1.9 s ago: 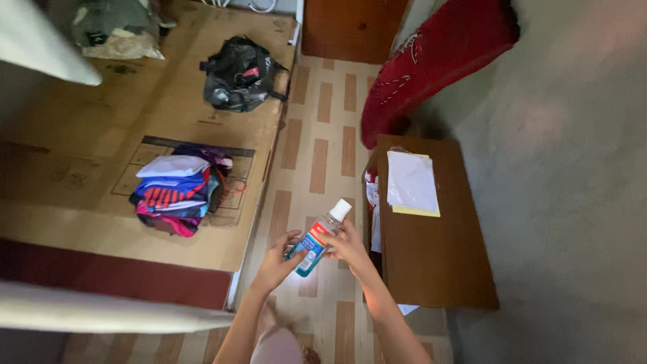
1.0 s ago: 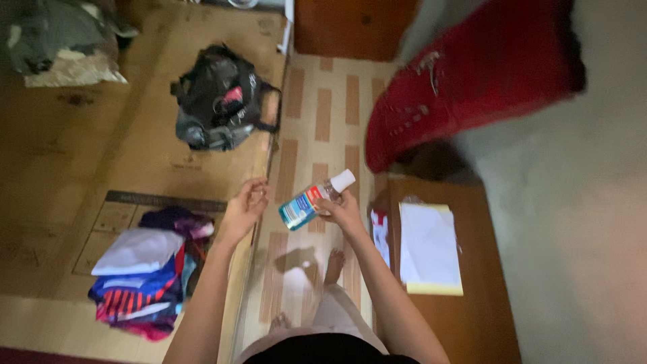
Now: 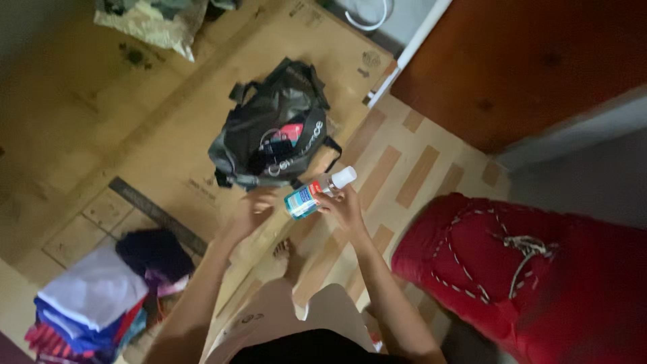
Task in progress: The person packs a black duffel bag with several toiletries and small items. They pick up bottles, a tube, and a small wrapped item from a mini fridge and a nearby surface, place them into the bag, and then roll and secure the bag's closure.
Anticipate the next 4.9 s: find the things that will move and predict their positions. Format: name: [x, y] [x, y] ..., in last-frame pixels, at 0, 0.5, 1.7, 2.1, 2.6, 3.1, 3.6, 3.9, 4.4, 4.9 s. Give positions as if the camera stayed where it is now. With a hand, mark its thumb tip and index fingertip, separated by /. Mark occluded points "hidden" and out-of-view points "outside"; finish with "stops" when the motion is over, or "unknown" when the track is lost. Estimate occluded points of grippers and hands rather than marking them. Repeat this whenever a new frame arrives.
blue mouthwash bottle with white cap: [315, 194] [339, 117] [360, 87] [363, 84] [330, 94] [319, 98] [308, 84] [315, 95] [319, 107] [304, 100]
black duffel bag: [273, 126] [273, 126] [273, 126] [273, 126] [273, 126] [286, 117] [285, 116] [282, 129] [290, 120] [289, 112]
left hand: [274, 208]/[276, 191] [331, 152]/[320, 121] [349, 122]/[323, 102] [356, 119]/[328, 108] [331, 119]/[308, 112] [328, 117]/[309, 118] [317, 110]/[298, 105] [323, 123]/[307, 112] [331, 126]/[316, 137] [313, 127]/[310, 130]
right hand: [318, 194]/[325, 181] [328, 139]/[330, 128] [333, 126]/[328, 118] [340, 119]/[329, 116] [329, 116]/[319, 111] [325, 115]/[307, 109] [327, 113]/[322, 110] [326, 121]/[330, 121] [328, 111]/[317, 95] [318, 105]/[315, 84]

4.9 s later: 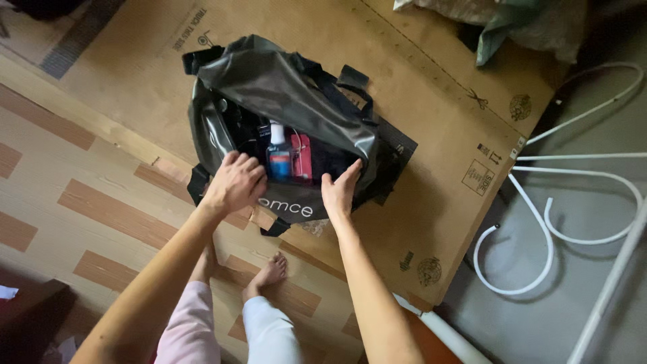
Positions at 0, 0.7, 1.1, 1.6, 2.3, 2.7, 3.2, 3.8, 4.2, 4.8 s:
black duffel bag: [288, 131] [288, 148] [270, 220] stops
left hand: [264, 182]/[261, 176] [231, 236]/[232, 223] outside unknown
right hand: [327, 174]/[361, 160] [316, 221]/[330, 191] [213, 272]/[219, 232] outside outside unknown

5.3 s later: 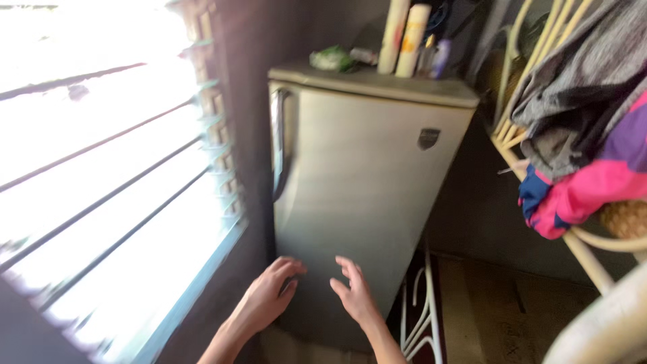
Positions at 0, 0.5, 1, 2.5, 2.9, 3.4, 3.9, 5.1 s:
white and pink pump lotion bottle: [393, 32] [393, 32] [389, 11] [323, 42] [350, 217] [414, 356] outside outside
left hand: [297, 283]/[304, 269] [314, 145]/[325, 135] [378, 46]/[371, 27] [330, 73]/[321, 81] [348, 238]/[347, 235] outside outside outside
right hand: [330, 276]/[336, 253] [340, 122]/[343, 104] [377, 58]/[384, 58] [379, 75]/[376, 76] [358, 240]/[360, 236] outside outside outside

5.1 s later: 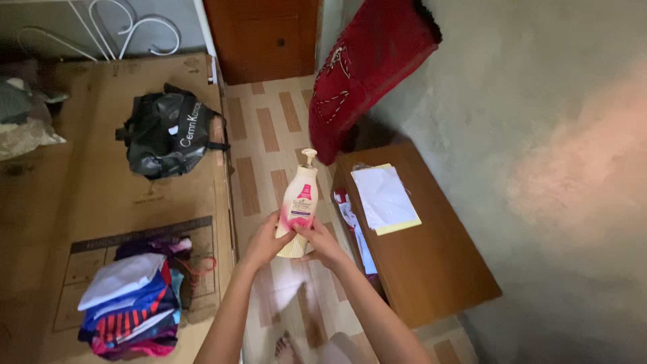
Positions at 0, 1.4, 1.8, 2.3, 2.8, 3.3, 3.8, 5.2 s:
black duffel bag: [170, 132] [170, 132] [170, 132] [170, 132] [170, 132] [170, 132] [200, 109] [201, 102]
white and pink pump lotion bottle: [298, 207] [261, 15] outside outside outside [187, 2] [174, 34] [188, 56]
left hand: [295, 231]/[287, 210] [265, 80]/[259, 75] [253, 56]/[247, 53] [227, 46]/[215, 49] [228, 51]/[215, 55] [216, 72]/[211, 72] [200, 101]/[199, 105] [179, 111]/[180, 111]
right hand: [296, 224]/[296, 219] [264, 79]/[264, 83] [252, 55]/[251, 61] [225, 47]/[224, 56] [221, 39]/[216, 41] [205, 54]/[197, 52] [193, 78]/[182, 72] [208, 80]/[199, 81]

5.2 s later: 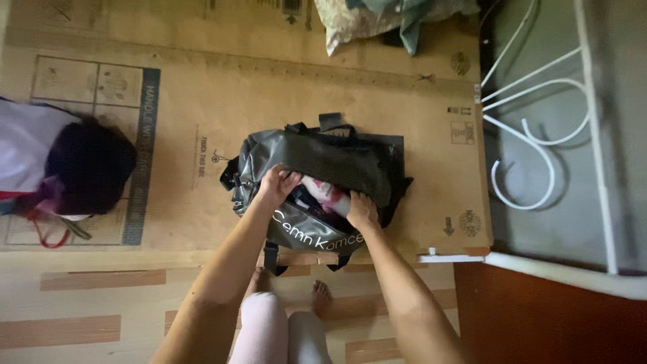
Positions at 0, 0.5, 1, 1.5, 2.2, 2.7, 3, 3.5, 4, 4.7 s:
black duffel bag: [315, 192] [312, 182] [322, 157] stops
white and pink pump lotion bottle: [328, 195] [299, 214] [299, 214] [299, 214] hidden hidden hidden hidden hidden hidden
left hand: [281, 163]/[289, 163] [220, 186]/[227, 181] [84, 271]/[93, 250] outside outside outside outside outside outside unknown
right hand: [352, 207]/[352, 192] [333, 229]/[330, 216] [265, 258]/[259, 239] [79, 315]/[72, 291] outside outside outside outside outside unknown

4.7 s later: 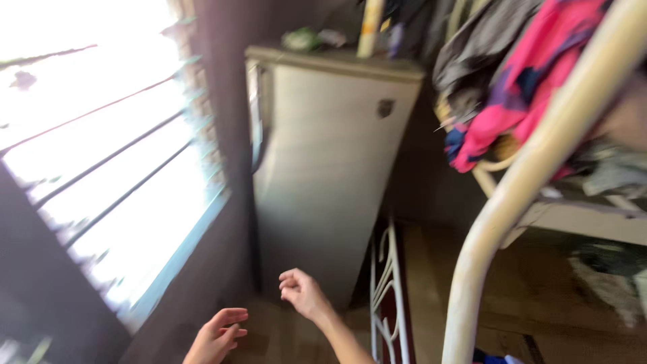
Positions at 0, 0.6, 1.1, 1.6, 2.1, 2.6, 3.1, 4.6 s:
white and orange cylindrical bottle: [371, 24] [371, 24] [371, 24] [348, 11] outside [304, 4] [322, 188] outside
left hand: [239, 324]/[246, 312] [288, 144]/[299, 134] [313, 34]/[318, 18] [346, 23]/[329, 20] [339, 17]/[327, 6] [309, 30]/[298, 24] [312, 198]/[314, 193] outside
right hand: [286, 290]/[283, 280] [306, 109]/[309, 92] [338, 26]/[342, 23] [341, 27]/[347, 30] [340, 14]/[347, 18] [332, 27]/[333, 31] [328, 190]/[323, 193] outside

